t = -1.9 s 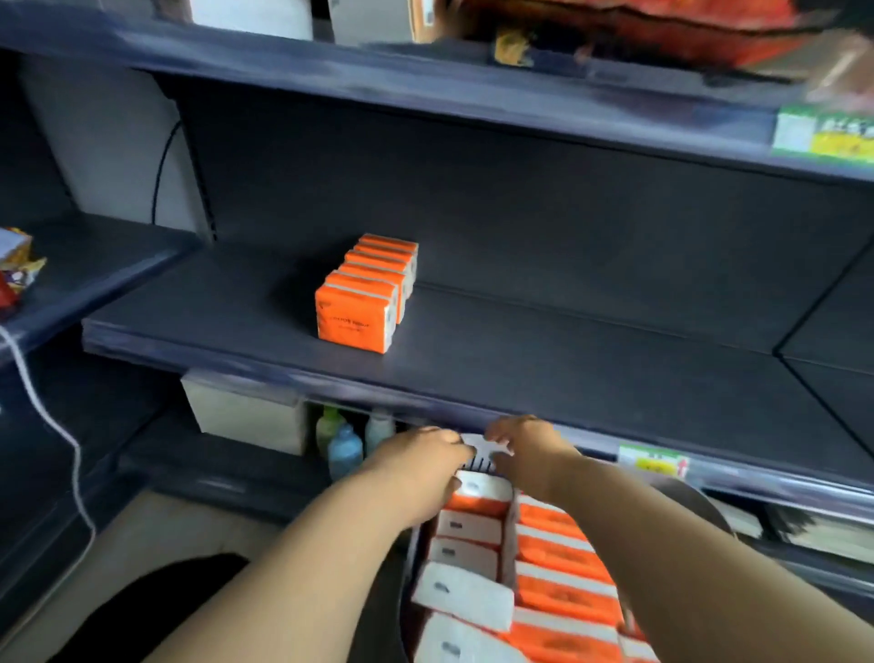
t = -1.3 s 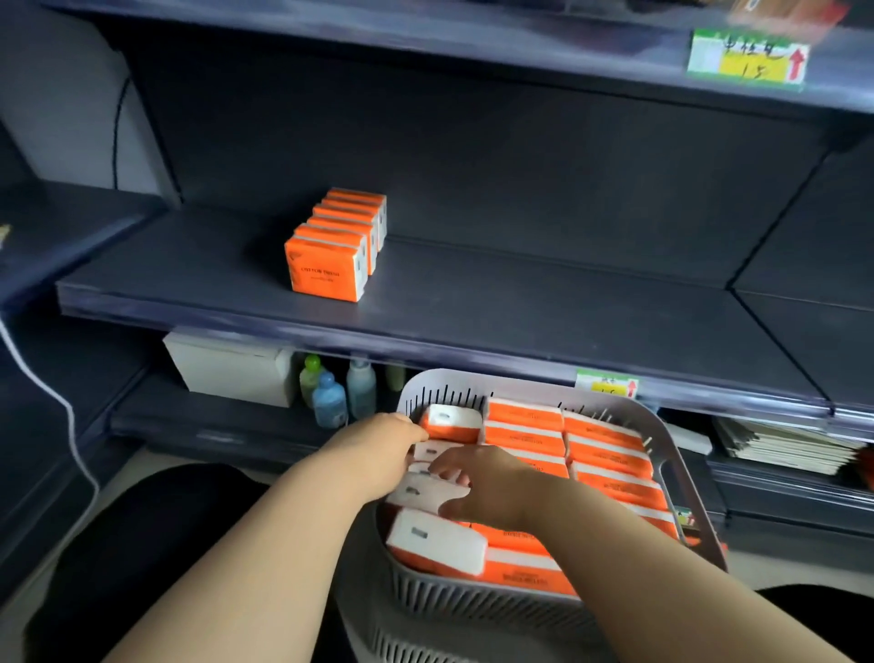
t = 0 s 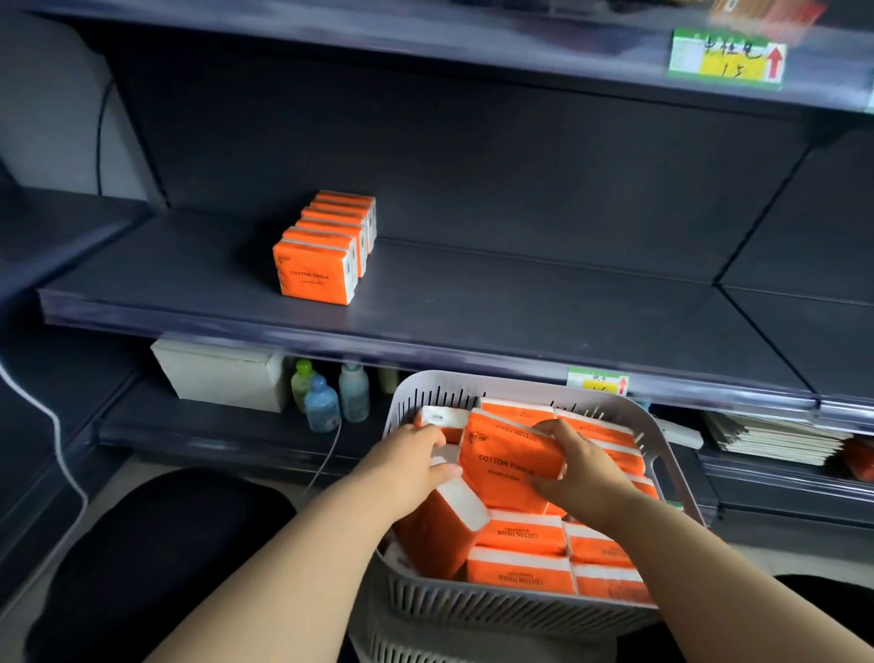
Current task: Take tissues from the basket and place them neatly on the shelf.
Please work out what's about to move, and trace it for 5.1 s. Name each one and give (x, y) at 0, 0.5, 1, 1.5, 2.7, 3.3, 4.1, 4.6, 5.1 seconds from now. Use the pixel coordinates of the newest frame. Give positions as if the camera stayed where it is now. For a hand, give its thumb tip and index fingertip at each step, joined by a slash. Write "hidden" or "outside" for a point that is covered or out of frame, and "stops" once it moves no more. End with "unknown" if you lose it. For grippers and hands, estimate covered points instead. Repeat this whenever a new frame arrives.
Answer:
orange tissue pack: (509, 462) (511, 464) (521, 466) (543, 457) (424, 222) (400, 223) (406, 205) stops
orange tissue pack: (441, 526) (447, 527) (461, 538) (492, 507) (435, 285) (441, 279) (409, 249) (409, 246) (393, 230)
left hand: (461, 462)/(448, 433) (445, 524)/(464, 473) (505, 529)/(469, 482) (469, 505)/(524, 454) (407, 253)/(421, 233) (406, 253)/(412, 265) (393, 202)/(397, 197) (397, 214)/(403, 200) (428, 338)/(444, 310)
right hand: (530, 479)/(531, 430) (523, 455)/(532, 433) (538, 470)/(545, 447) (552, 468)/(554, 428) (440, 218)/(436, 209) (416, 215)/(424, 193) (436, 217)/(426, 212) (435, 222)/(427, 216) (461, 321)/(451, 301)

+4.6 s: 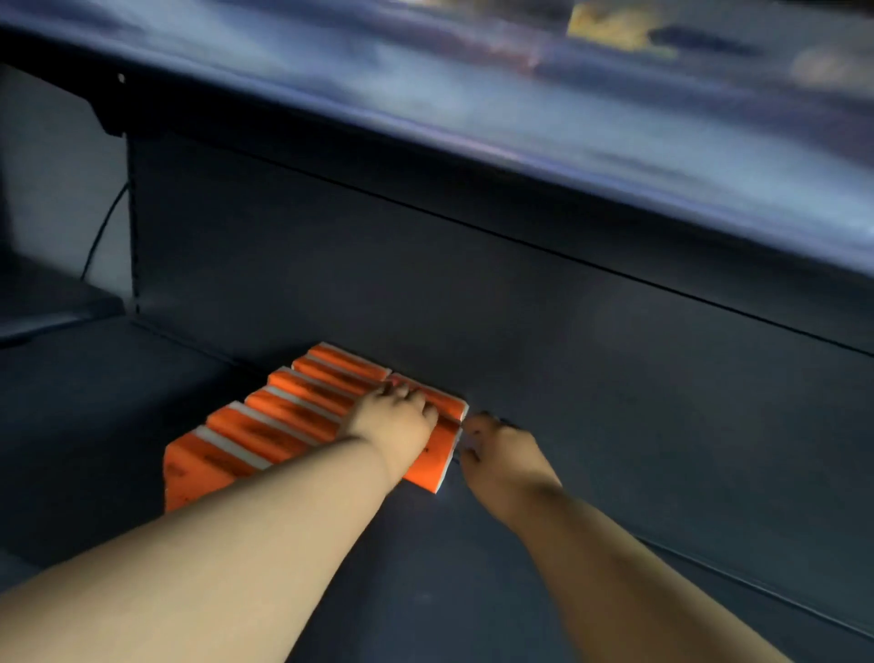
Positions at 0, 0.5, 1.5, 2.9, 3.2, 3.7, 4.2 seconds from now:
orange tissue pack: (422, 451) (410, 424) stops
orange tissue pack: outside outside outside outside outside (454, 492) (399, 442)
orange tissue pack: hidden outside outside outside outside (407, 582) (401, 521)
left hand: (413, 416)/(428, 392) outside outside outside outside (358, 536)/(392, 476) (338, 521)/(358, 480)
right hand: (470, 446)/(459, 426) outside outside outside outside (506, 509)/(488, 481) (435, 451)/(436, 418)

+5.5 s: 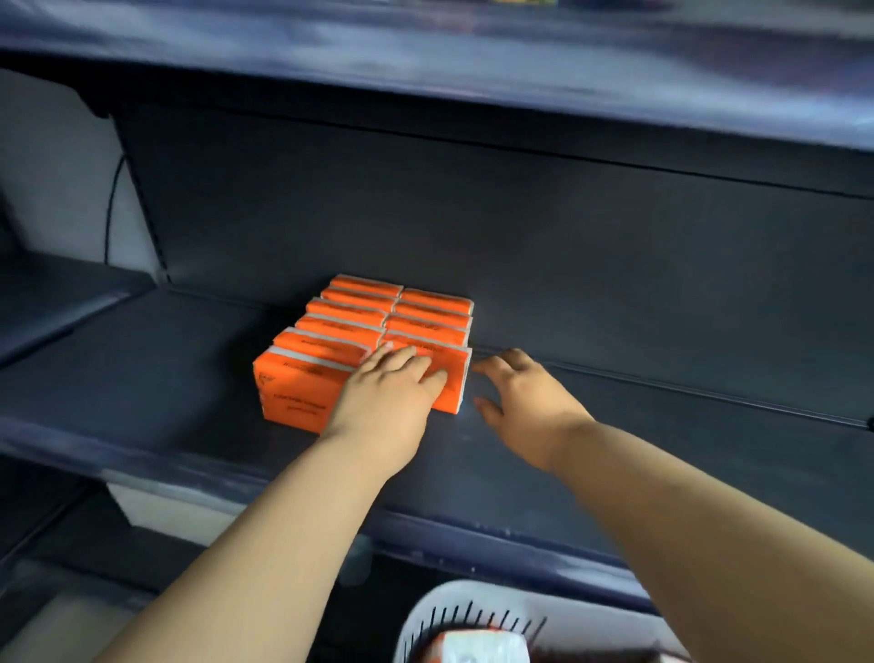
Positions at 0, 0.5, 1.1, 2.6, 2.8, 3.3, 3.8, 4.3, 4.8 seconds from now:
orange tissue pack: (427, 373) (418, 357) stops
orange tissue pack: outside outside outside outside (634, 657) (554, 497) (416, 380) (406, 374) (411, 369)
orange tissue pack: outside outside outside outside outside (467, 559) (418, 464) (415, 441) (425, 427)
left hand: (429, 393)/(457, 349) (465, 610)/(491, 523) outside outside outside/(577, 638) (423, 540)/(449, 469) (362, 445)/(395, 390) (372, 411)/(400, 368) (380, 401)/(406, 352)
right hand: (475, 392)/(469, 356) (534, 569)/(524, 506) outside outside/(613, 657) outside/(658, 629) (599, 543)/(587, 475) (458, 375)/(443, 344) (430, 387)/(430, 347) (448, 372)/(433, 349)

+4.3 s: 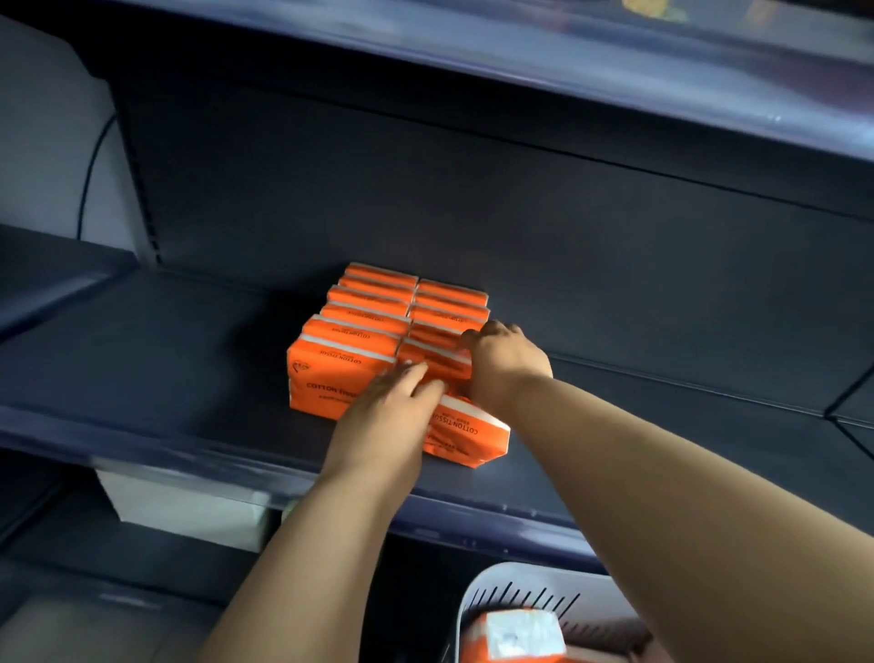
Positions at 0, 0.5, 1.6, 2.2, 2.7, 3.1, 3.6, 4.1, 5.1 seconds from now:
orange tissue pack: (459, 429) (464, 416) (447, 407) (439, 407) stops
left hand: (421, 400)/(447, 358) (425, 390)/(450, 342) (399, 394)/(442, 329) (489, 530)/(524, 459) outside outside outside outside outside
right hand: (465, 377)/(461, 338) (482, 363)/(463, 340) (489, 361)/(464, 343) (563, 534)/(530, 497) outside outside outside outside outside

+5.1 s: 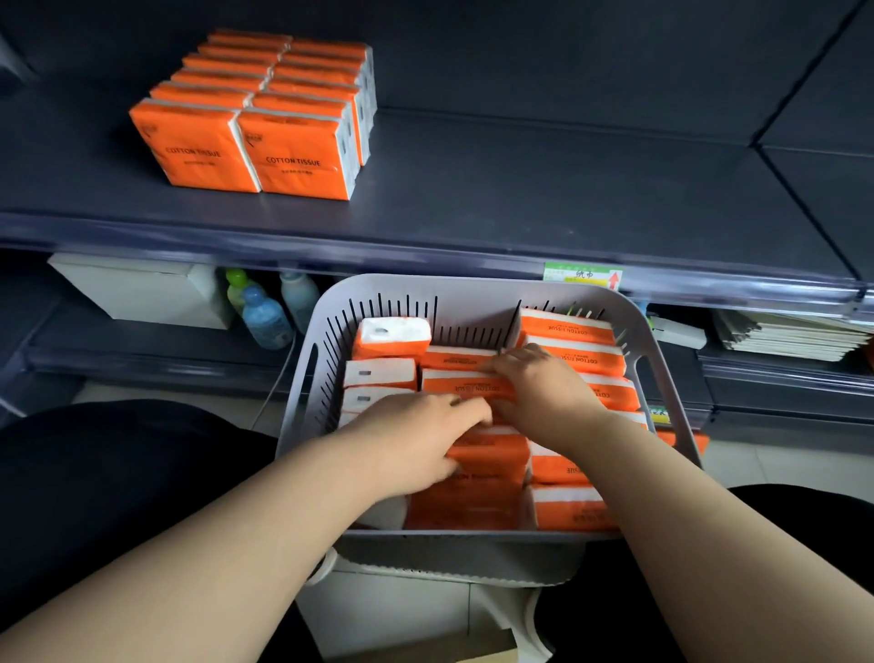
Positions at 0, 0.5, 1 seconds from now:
orange tissue pack: (467, 388) (471, 379) (475, 328)
orange tissue pack: (478, 451) (415, 411) (435, 382)
left hand: (466, 455)/(492, 411) (401, 408)/(424, 358) (428, 375)/(441, 314)
right hand: (485, 401)/(476, 357) (480, 387)/(478, 341) (496, 356)/(486, 317)

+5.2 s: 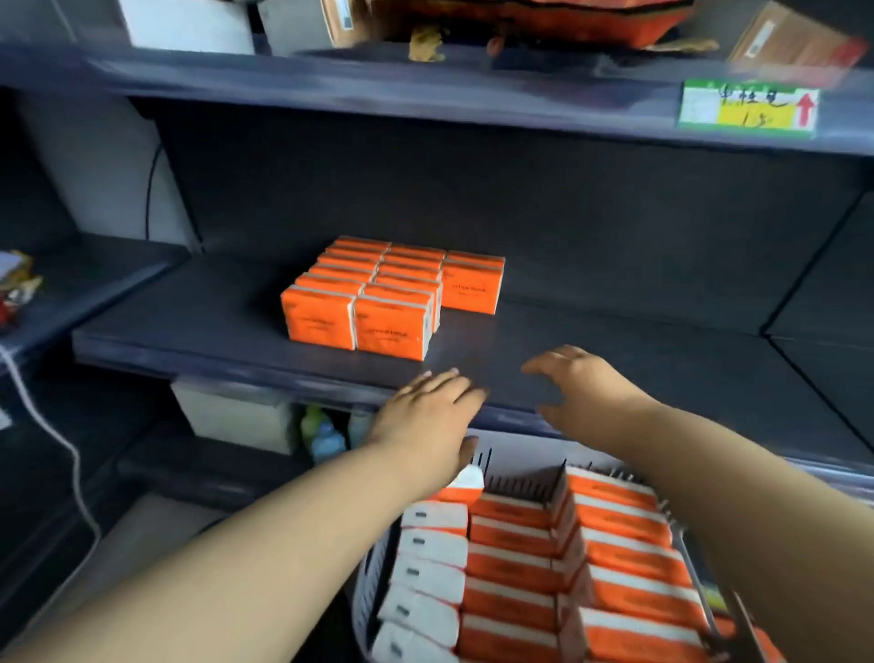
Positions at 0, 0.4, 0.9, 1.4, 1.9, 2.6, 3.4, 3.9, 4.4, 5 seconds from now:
orange tissue pack: (610, 489) (610, 489) (610, 489) (610, 489) (612, 483) (592, 470) (594, 472) (581, 426) (527, 316) (479, 288)
orange tissue pack: (617, 521) (617, 521) (617, 521) (617, 521) (615, 515) (583, 499) (542, 485) (526, 451) (494, 350) (482, 334)
left hand: (488, 424)/(498, 368) (457, 514)/(467, 452) (487, 495)/(495, 449) (546, 506)/(559, 471) (587, 515)/(584, 498) (545, 490)/(547, 469) (516, 481)/(515, 450) (487, 446)/(491, 404) (470, 352)/(469, 313) (454, 363)/(458, 324)
right hand: (538, 405)/(516, 361) (569, 520)/(543, 473) (612, 496)/(594, 466) (657, 492)/(616, 471) (643, 497)/(630, 490) (615, 475)/(603, 459) (609, 486)/(596, 460) (599, 449)/(604, 419) (564, 330)/(558, 305) (504, 286)/(501, 270)

